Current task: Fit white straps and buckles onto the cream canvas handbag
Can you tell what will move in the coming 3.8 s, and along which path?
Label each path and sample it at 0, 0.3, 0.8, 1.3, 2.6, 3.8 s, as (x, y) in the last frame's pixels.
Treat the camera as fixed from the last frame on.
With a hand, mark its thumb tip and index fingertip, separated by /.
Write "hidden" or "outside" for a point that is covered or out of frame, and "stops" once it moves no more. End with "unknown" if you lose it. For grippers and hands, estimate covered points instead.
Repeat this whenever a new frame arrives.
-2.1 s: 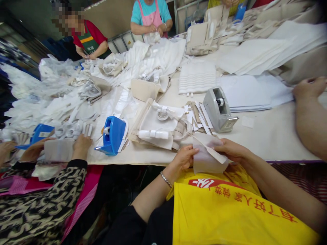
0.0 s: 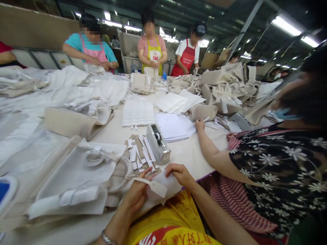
white tissue paper sheet: (165, 186) (162, 183) (144, 189) (148, 194) (151, 204) (149, 200)
cream strap with tag end: (156, 188) (154, 192) (145, 201) (149, 206) (152, 209) (145, 204)
left hand: (151, 177)/(152, 169) (149, 179)/(149, 181) (133, 183)/(134, 182) (136, 188)/(138, 184) (144, 194)/(139, 190) (138, 196)/(137, 190)
right hand: (173, 175)/(166, 178) (163, 169)/(158, 164) (147, 176)/(148, 181) (151, 184)/(147, 181) (153, 202)/(152, 202) (142, 185)/(143, 181)

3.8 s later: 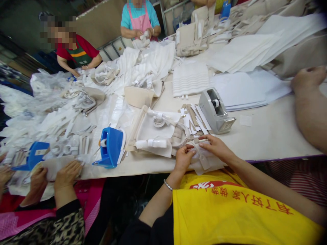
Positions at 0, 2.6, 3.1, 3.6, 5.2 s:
white tissue paper sheet: (206, 157) (213, 152) (211, 150) (206, 150) (209, 155)
cream strap with tag end: (203, 159) (209, 156) (205, 153) (204, 154) hidden
left hand: (197, 152)/(194, 148) (202, 145)/(203, 144) (199, 149)/(200, 153) (188, 148)/(195, 147) (206, 150)/(203, 148)
right hand: (200, 145)/(200, 142) (212, 175)/(213, 173) unknown

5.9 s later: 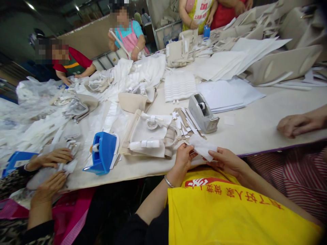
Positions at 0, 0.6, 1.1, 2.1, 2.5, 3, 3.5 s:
white tissue paper sheet: (203, 147) (200, 151) (201, 152) (192, 153) (196, 155) (194, 157) (192, 158)
left hand: (195, 146)/(192, 144) (191, 146)/(189, 147) (194, 150)/(195, 148) (192, 148)/(191, 151) (192, 152)/(192, 150) (192, 150)/(191, 150) (191, 153)/(191, 153)
right hand: (208, 153)/(205, 151) (208, 152)/(204, 146) (200, 151)/(199, 151) (197, 162)/(192, 154) (194, 152)/(195, 153) (191, 162)/(192, 163) (192, 164)/(193, 160)

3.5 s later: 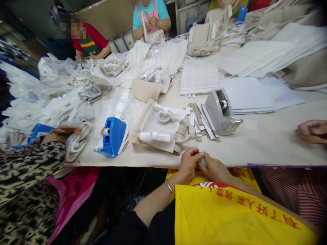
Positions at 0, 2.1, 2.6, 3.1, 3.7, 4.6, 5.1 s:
white tissue paper sheet: (202, 159) hidden hidden (186, 164) (187, 157) hidden hidden
small piece of clear tape: hidden hidden hidden (218, 140) (189, 153) hidden hidden
right hand: (200, 164)/(202, 160) (238, 113)/(236, 118) unknown

